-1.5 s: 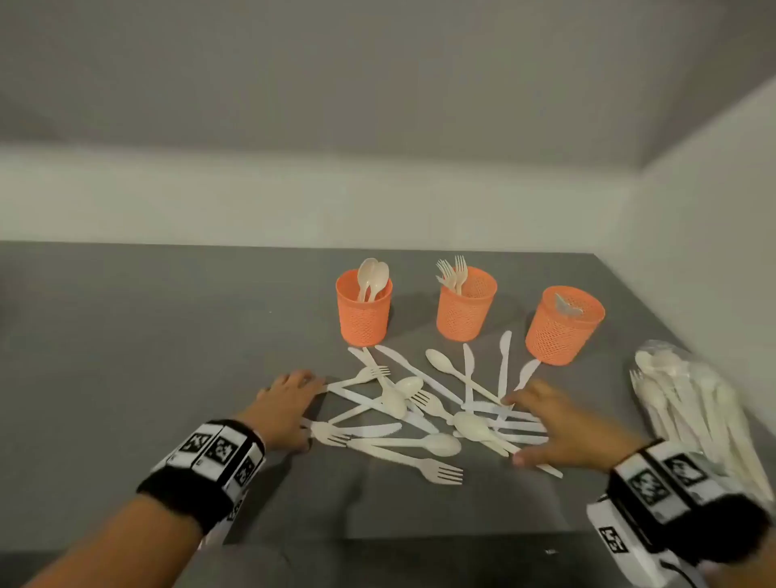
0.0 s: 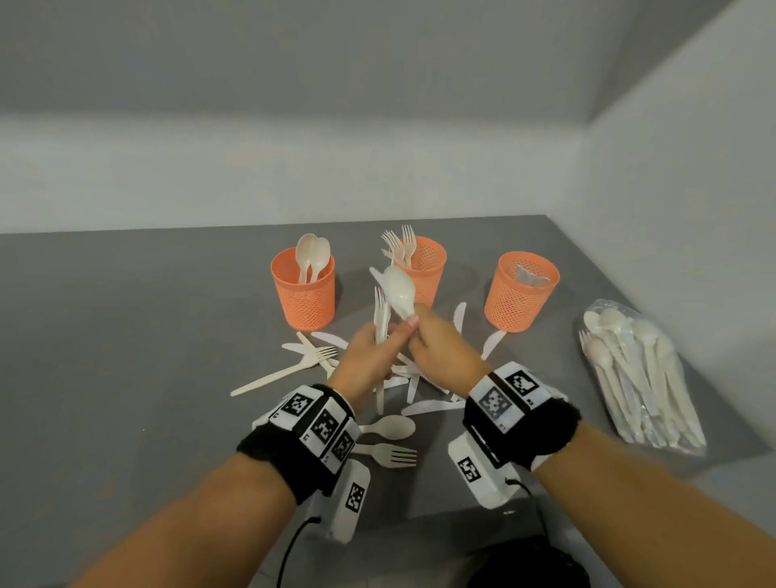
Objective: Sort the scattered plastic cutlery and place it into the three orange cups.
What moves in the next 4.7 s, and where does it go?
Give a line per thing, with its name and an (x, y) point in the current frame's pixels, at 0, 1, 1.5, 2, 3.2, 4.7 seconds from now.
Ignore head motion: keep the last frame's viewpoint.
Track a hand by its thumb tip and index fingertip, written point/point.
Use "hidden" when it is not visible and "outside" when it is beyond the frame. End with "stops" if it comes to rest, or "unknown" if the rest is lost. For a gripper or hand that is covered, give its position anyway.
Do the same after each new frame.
small bunch of mixed white cutlery: (390, 309) (330, 355) (332, 351) (344, 349) (407, 325) (417, 323)
bunch of white plastic knives: (475, 337) (446, 328) (453, 314) (460, 307) (548, 233) (528, 247)
left hand: (414, 312)/(410, 335) (344, 325)/(348, 345) (348, 328)/(352, 344) (359, 326)/(363, 339) (420, 302)/(421, 317) (438, 315)/(435, 317)
right hand: (406, 325)/(400, 314) (422, 350)/(438, 343) (422, 348)/(458, 312) (451, 329)/(463, 318) (531, 244)/(538, 233) (540, 247)/(540, 242)

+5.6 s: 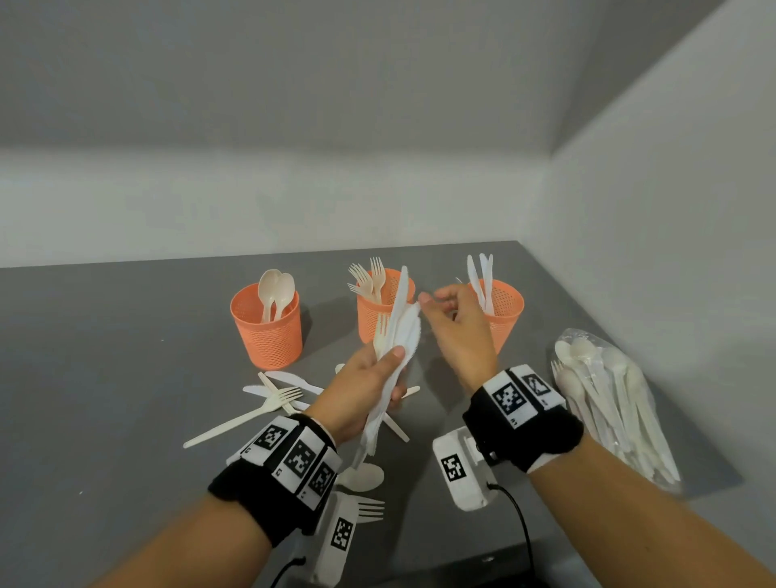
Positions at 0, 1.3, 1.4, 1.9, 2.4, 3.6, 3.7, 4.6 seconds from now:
small bunch of mixed white cutlery: (390, 358) (379, 357) (381, 348) (369, 324) (314, 307) hidden hidden hidden
bunch of white spoons and forks: hidden hidden hidden hidden (336, 404) (317, 408) (322, 410) (321, 361)
left hand: (402, 348)/(411, 354) (389, 337)/(405, 337) (389, 326)/(411, 327) (381, 323)/(394, 320) (323, 315)/(336, 312) (301, 436)/(285, 407) (296, 427)/(294, 412) (329, 368)/(308, 387)
right hand: (422, 291)/(427, 294) (547, 209)/(534, 213) (557, 201)/(542, 200) (397, 263)/(405, 262) (434, 211)/(417, 210) (371, 404)/(373, 393) (384, 400)/(383, 391) (338, 348)/(338, 368)

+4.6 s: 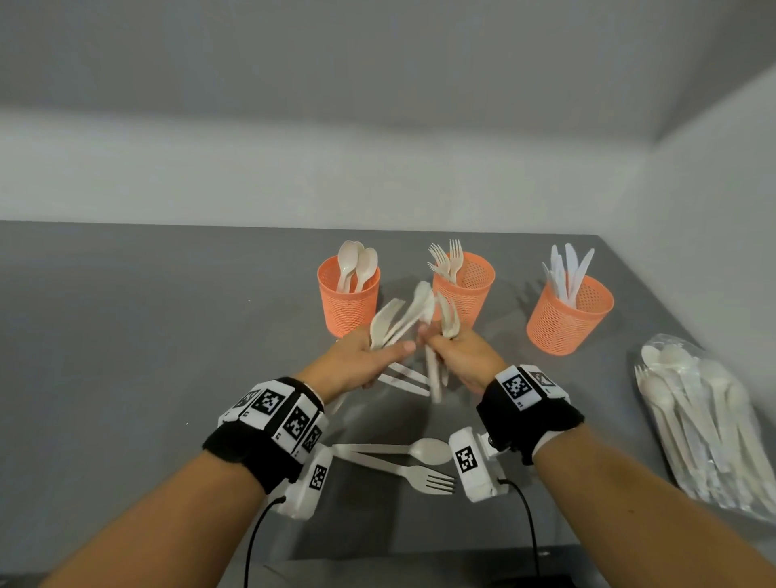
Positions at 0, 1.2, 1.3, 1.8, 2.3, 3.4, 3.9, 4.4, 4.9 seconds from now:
bunch of white spoons and forks: (412, 333) (277, 352) (277, 353) (300, 353) (319, 354) (378, 368) (444, 335) (476, 321) (464, 333)
white plastic spoon: (404, 450) (404, 450) (404, 450) (404, 450) (435, 430) (423, 350) hidden hidden hidden
white plastic fork: (399, 469) (399, 469) (399, 469) (399, 469) (399, 469) (440, 397) hidden hidden hidden
two white plastic knives: (405, 379) (370, 376) (375, 371) (377, 421) (391, 430) (444, 358) (497, 296) (584, 261) hidden
left hand: (413, 341)/(394, 357) (316, 327)/(305, 353) (318, 328)/(305, 356) (346, 332)/(329, 357) (362, 335)/(346, 359) (415, 358)/(409, 369) (464, 318)/(473, 323) (493, 318)/(498, 317) (487, 345)/(487, 337)
right hand: (418, 325)/(417, 343) (397, 392)/(394, 379) (401, 391)/(399, 375) (380, 429)/(388, 445) (388, 444)/(405, 434) (431, 389)/(433, 394) (477, 315)/(486, 326) (570, 258)/(579, 248) (480, 264)/(469, 266)

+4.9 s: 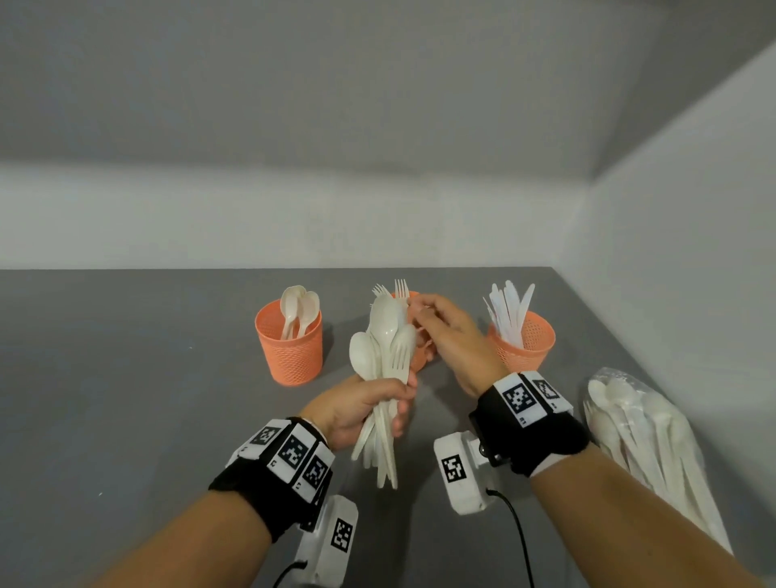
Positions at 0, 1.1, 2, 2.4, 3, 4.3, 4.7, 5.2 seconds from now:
bunch of white spoons and forks: (382, 386) (406, 391) (393, 388) (386, 388) (351, 380) (356, 386) (343, 380) (335, 344)
white plastic knife: hidden (507, 302) (553, 328) stops
white plastic spoon: hidden (488, 369) (488, 369) (462, 414) (392, 367) (338, 393) hidden hidden
bunch of white plastic forks: hidden hidden hidden hidden hidden hidden (404, 341) (370, 324)
left hand: (417, 393)/(417, 384) (424, 402)/(450, 381) (413, 392)/(433, 372) (409, 382)/(424, 369) (371, 372)/(384, 366) (376, 375)/(385, 369) (359, 369)/(363, 376) (347, 366)/(352, 357)
right hand: (410, 308)/(399, 311) (562, 241)/(559, 237) (477, 358)/(469, 355) (463, 411)/(447, 386) (425, 394)/(430, 399) (377, 336)/(369, 345) (391, 279)/(390, 310) (348, 283)/(344, 304)

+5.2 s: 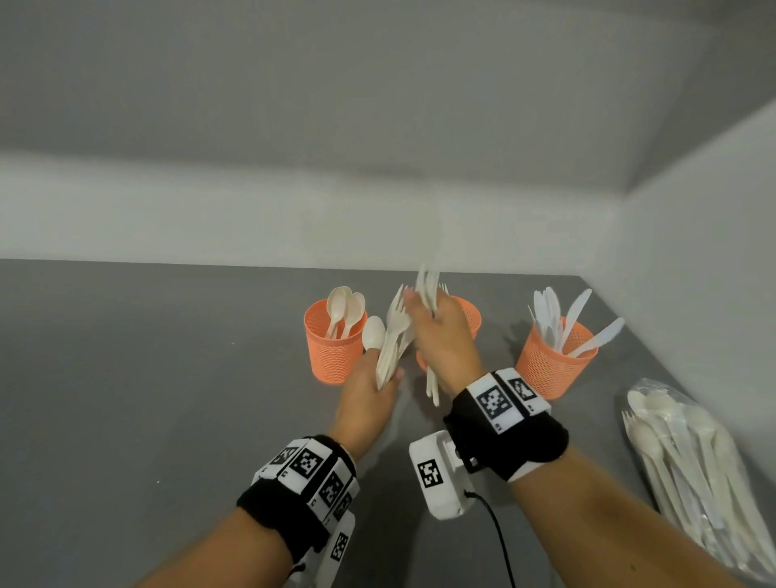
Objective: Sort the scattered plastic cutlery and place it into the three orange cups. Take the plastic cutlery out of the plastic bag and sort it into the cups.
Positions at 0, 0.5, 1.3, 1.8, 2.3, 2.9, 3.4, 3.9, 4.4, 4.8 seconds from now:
clear zip bag of cutlery: (697, 473) (697, 473) (697, 473) (697, 473) (697, 473) hidden hidden (446, 471) (447, 477) (437, 473)
bunch of white spoons and forks: (386, 346) (375, 334) (309, 246) (344, 309) stops
bunch of white plastic forks: (428, 327) (509, 267) (435, 304) stops
left hand: (399, 367)/(405, 359) (383, 354)/(383, 337) (349, 260)/(330, 268) (357, 283)/(356, 270) unknown
right hand: (409, 287)/(405, 307) (535, 235)/(525, 233) unknown

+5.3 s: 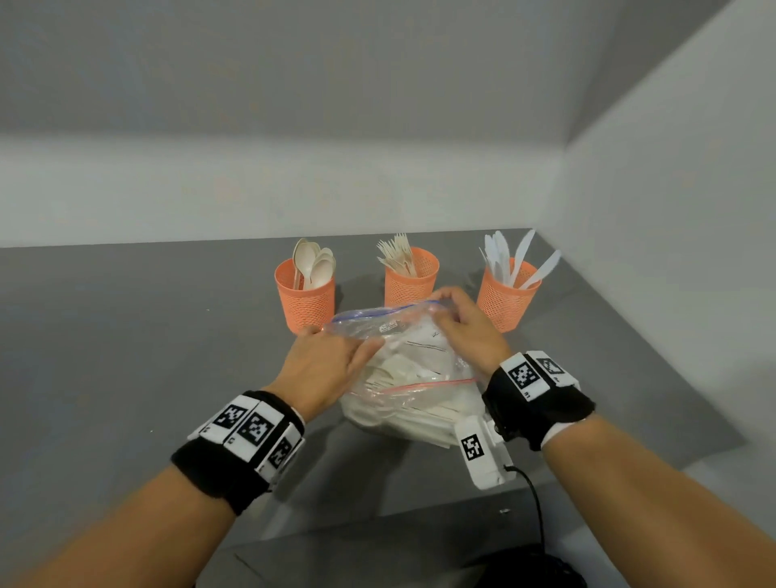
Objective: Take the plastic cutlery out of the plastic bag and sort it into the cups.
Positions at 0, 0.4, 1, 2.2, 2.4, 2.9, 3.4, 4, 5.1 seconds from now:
clear zip bag of cutlery: (406, 376) (407, 384) (400, 357) (391, 371) (388, 370) (388, 366) (395, 358) (407, 380) (417, 376)
large bundle of white cutlery: hidden hidden hidden (387, 374) (384, 378) (385, 377) (413, 318) (470, 287) (376, 281)
left hand: (380, 343)/(360, 364) (331, 368)/(347, 329) (332, 360)/(341, 324) (343, 380)/(351, 322) (347, 368)/(351, 329) (333, 361)/(356, 326) (351, 345)/(368, 294) (422, 392)/(420, 332) (409, 275)/(418, 270)
right hand: (425, 309)/(425, 300) (466, 363)/(464, 366) (465, 334)/(450, 327) (400, 411)/(388, 341) (390, 404)/(387, 354) (391, 395)/(389, 356) (410, 353)/(410, 318) (442, 301)/(444, 291) (400, 294)/(392, 282)

